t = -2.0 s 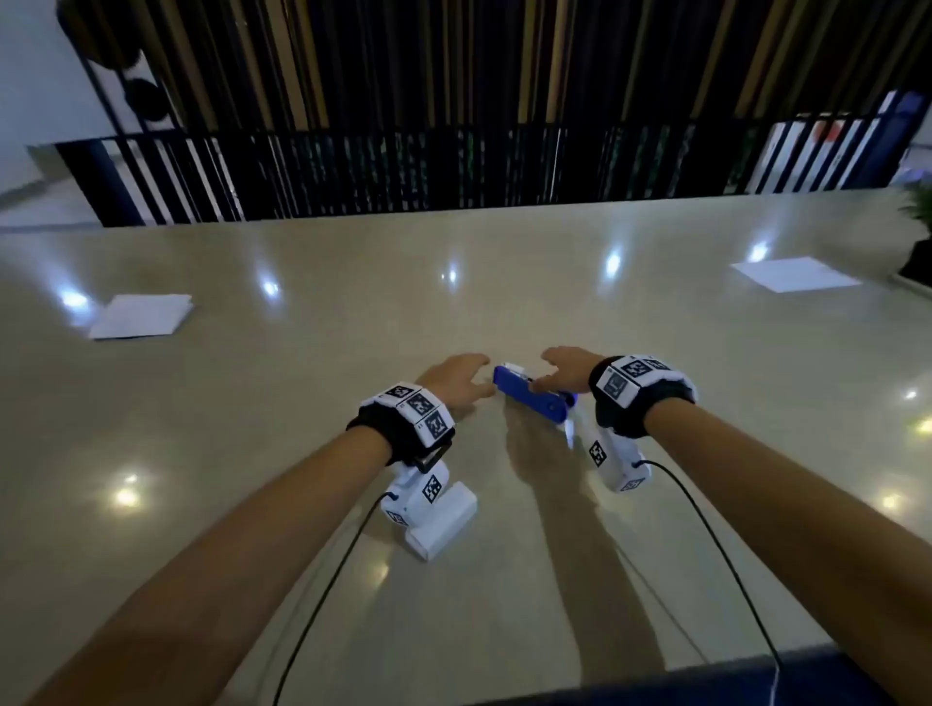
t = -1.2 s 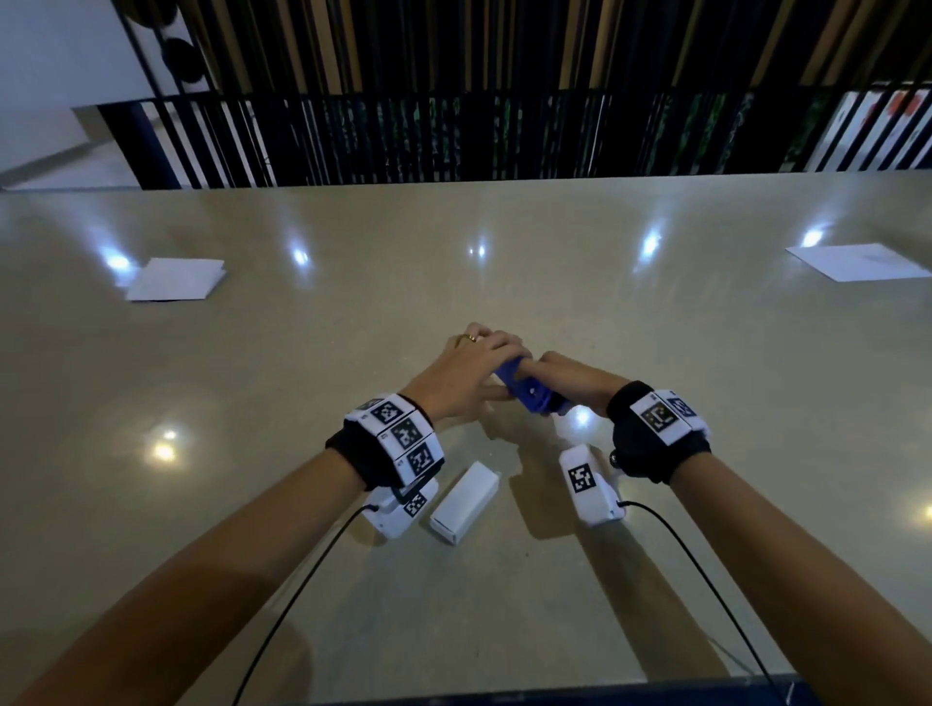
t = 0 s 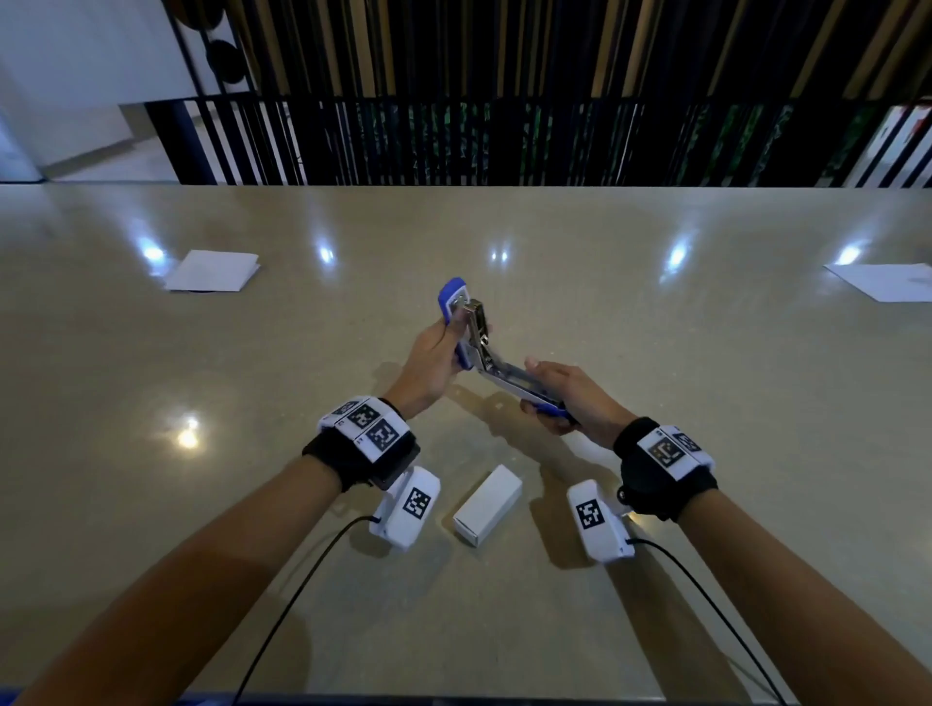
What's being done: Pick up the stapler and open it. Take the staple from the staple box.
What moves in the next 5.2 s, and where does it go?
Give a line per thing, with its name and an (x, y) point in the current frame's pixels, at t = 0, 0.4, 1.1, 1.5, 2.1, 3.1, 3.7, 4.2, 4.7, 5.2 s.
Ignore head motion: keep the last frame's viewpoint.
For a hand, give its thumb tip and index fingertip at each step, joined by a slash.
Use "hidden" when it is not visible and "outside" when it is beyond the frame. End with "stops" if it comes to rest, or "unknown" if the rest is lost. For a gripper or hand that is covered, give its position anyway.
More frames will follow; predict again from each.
blue stapler: (492, 364) (483, 358) (524, 383) (501, 406) (500, 408) (495, 427) stops
small white staple box: (488, 505) (488, 505) (488, 505) (488, 505) (488, 505) (484, 485) (476, 362) stops
left hand: (460, 307)/(479, 328) (432, 324)/(454, 333) (476, 424)/(491, 395) (484, 454)/(490, 424) (488, 463)/(515, 385) (482, 403)/(488, 403) (482, 384)/(473, 374) (494, 368)/(485, 341) stops
right hand: (526, 357)/(519, 388) (527, 368)/(524, 377) (587, 336)/(612, 333) (513, 379)/(523, 367) (511, 382)/(522, 357) (506, 496)/(494, 461) (487, 373)/(490, 347) (492, 354)/(489, 339) (493, 355)/(493, 347) (501, 353)/(495, 345)

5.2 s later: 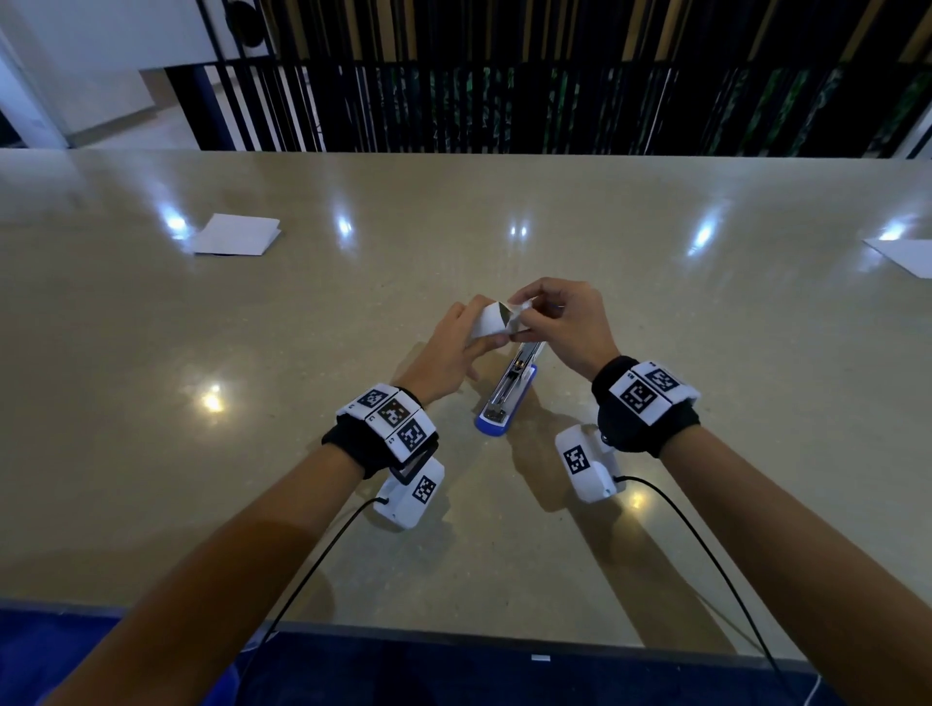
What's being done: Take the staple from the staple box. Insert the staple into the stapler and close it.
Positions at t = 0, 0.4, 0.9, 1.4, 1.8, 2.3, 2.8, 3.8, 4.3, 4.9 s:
small white staple box: (492, 320) (493, 315) (488, 312) (489, 321) (484, 315) (496, 302) (490, 309) (484, 331) (480, 330) (403, 395)
strip of metal staples: hidden hidden hidden hidden hidden hidden (518, 314) (516, 306) (543, 290) (530, 313)
left hand: (508, 334)/(499, 308) (508, 326)/(504, 310) (502, 322)/(500, 307) (506, 351)/(495, 279) (499, 328)/(495, 299) (498, 315)/(514, 286) (510, 322)/(501, 296) (502, 332)/(486, 304) (496, 309)/(493, 301) (408, 373)/(391, 357)
right hand: (520, 315)/(514, 308) (521, 312)/(520, 305) (508, 312)/(512, 314) (500, 335)/(503, 300) (505, 336)/(506, 311) (516, 324)/(503, 317) (530, 308)/(519, 305) (529, 314)/(534, 315) (541, 310)/(535, 304) (536, 331)/(537, 324)

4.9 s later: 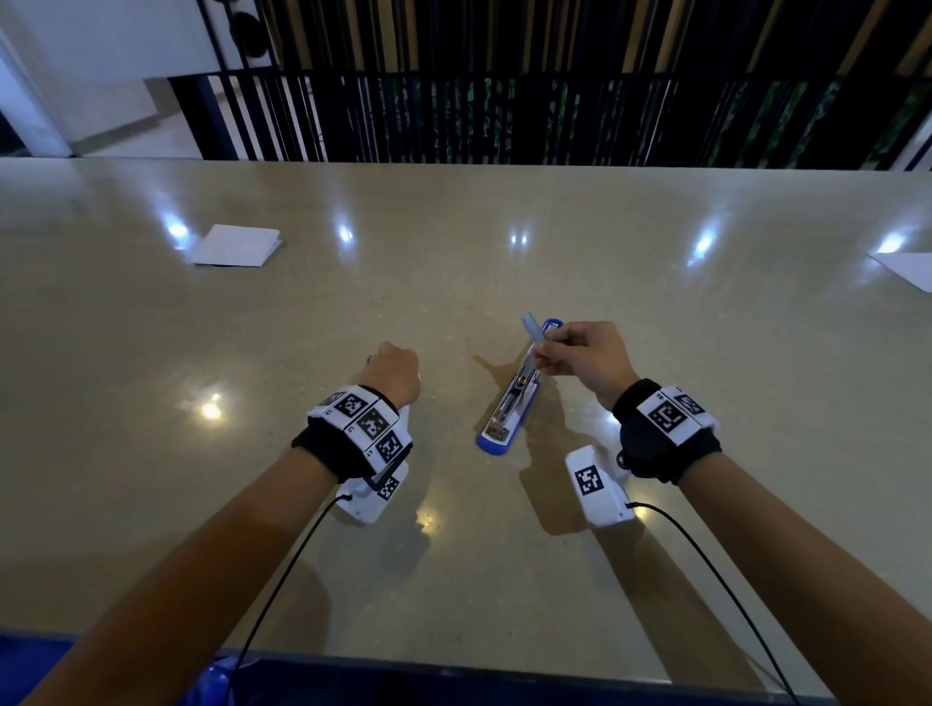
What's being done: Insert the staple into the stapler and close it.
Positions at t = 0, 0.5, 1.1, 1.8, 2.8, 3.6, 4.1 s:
blue stapler: (515, 395) (515, 395) (514, 400) (529, 395) (528, 395) (528, 396) (540, 392)
small white staple box: (403, 412) (399, 401) (393, 388) stops
strip of metal staples: (533, 329) (524, 343) (518, 362) (490, 392) (483, 393) (486, 393) hidden
left hand: (408, 388)/(392, 372) (521, 333)/(520, 334) (514, 441)/(496, 411) (484, 420)/(470, 402) stops
right hand: (540, 347)/(541, 340) (530, 355)/(533, 345) (530, 374)/(526, 362) (512, 389)/(498, 381) (510, 386)/(492, 385) (512, 397)/(494, 387) (603, 389)/(598, 374)

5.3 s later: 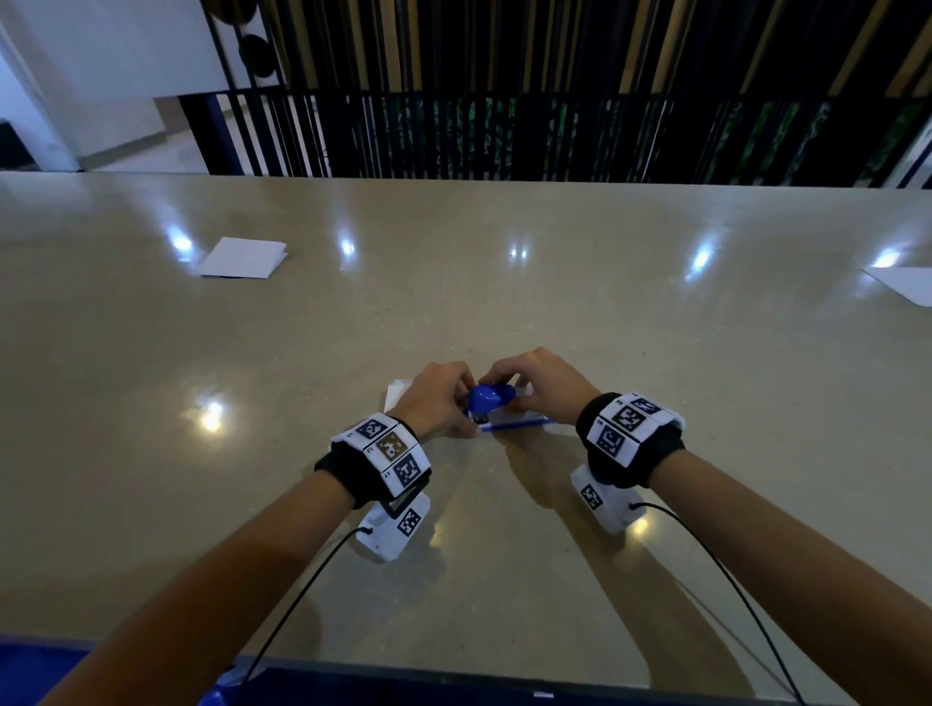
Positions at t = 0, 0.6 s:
blue stapler: (504, 406) (592, 372)
right hand: (506, 405)/(486, 390) (595, 372)/(584, 347)

